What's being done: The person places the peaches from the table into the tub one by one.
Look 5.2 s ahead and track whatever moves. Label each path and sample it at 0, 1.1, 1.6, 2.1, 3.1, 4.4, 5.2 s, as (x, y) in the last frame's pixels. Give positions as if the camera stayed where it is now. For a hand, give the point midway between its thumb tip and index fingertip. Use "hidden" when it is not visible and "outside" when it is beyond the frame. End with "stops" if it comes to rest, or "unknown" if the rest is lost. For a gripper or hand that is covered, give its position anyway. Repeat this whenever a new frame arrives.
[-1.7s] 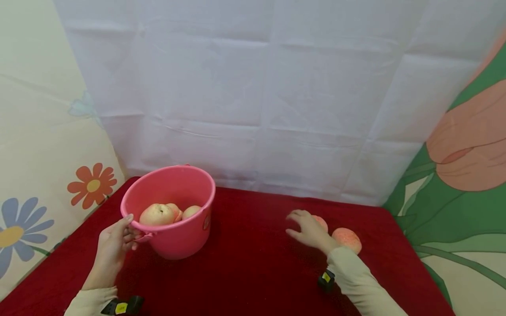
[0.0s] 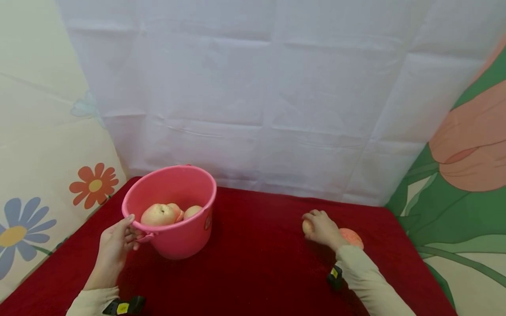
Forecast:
pink and yellow peach: (313, 227) (303, 223) (298, 221) (293, 219) (285, 210) (268, 198) (253, 188)
right hand: (308, 230) (298, 225) (292, 223) (287, 221) (279, 213) (262, 199) (246, 191)

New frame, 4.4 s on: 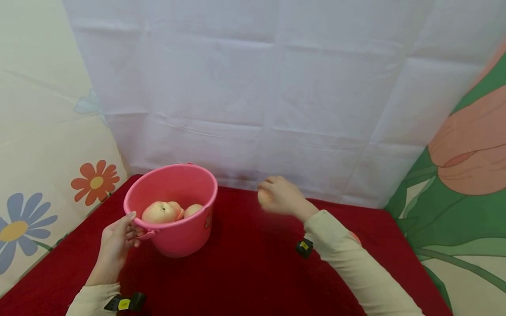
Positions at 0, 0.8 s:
pink and yellow peach: (269, 197) (253, 187)
right hand: (262, 198) (246, 190)

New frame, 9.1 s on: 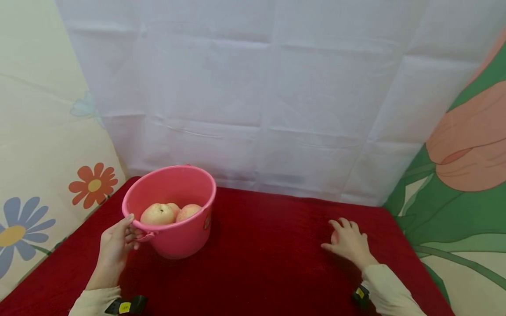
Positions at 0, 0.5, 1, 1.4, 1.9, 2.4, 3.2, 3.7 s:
pink and yellow peach: (342, 241) (343, 241) (342, 241) (341, 239) (342, 235) (343, 230) (347, 221) (349, 218)
right hand: (330, 236) (335, 242) (336, 242) (335, 241) (336, 237) (338, 231) (342, 222) (344, 217)

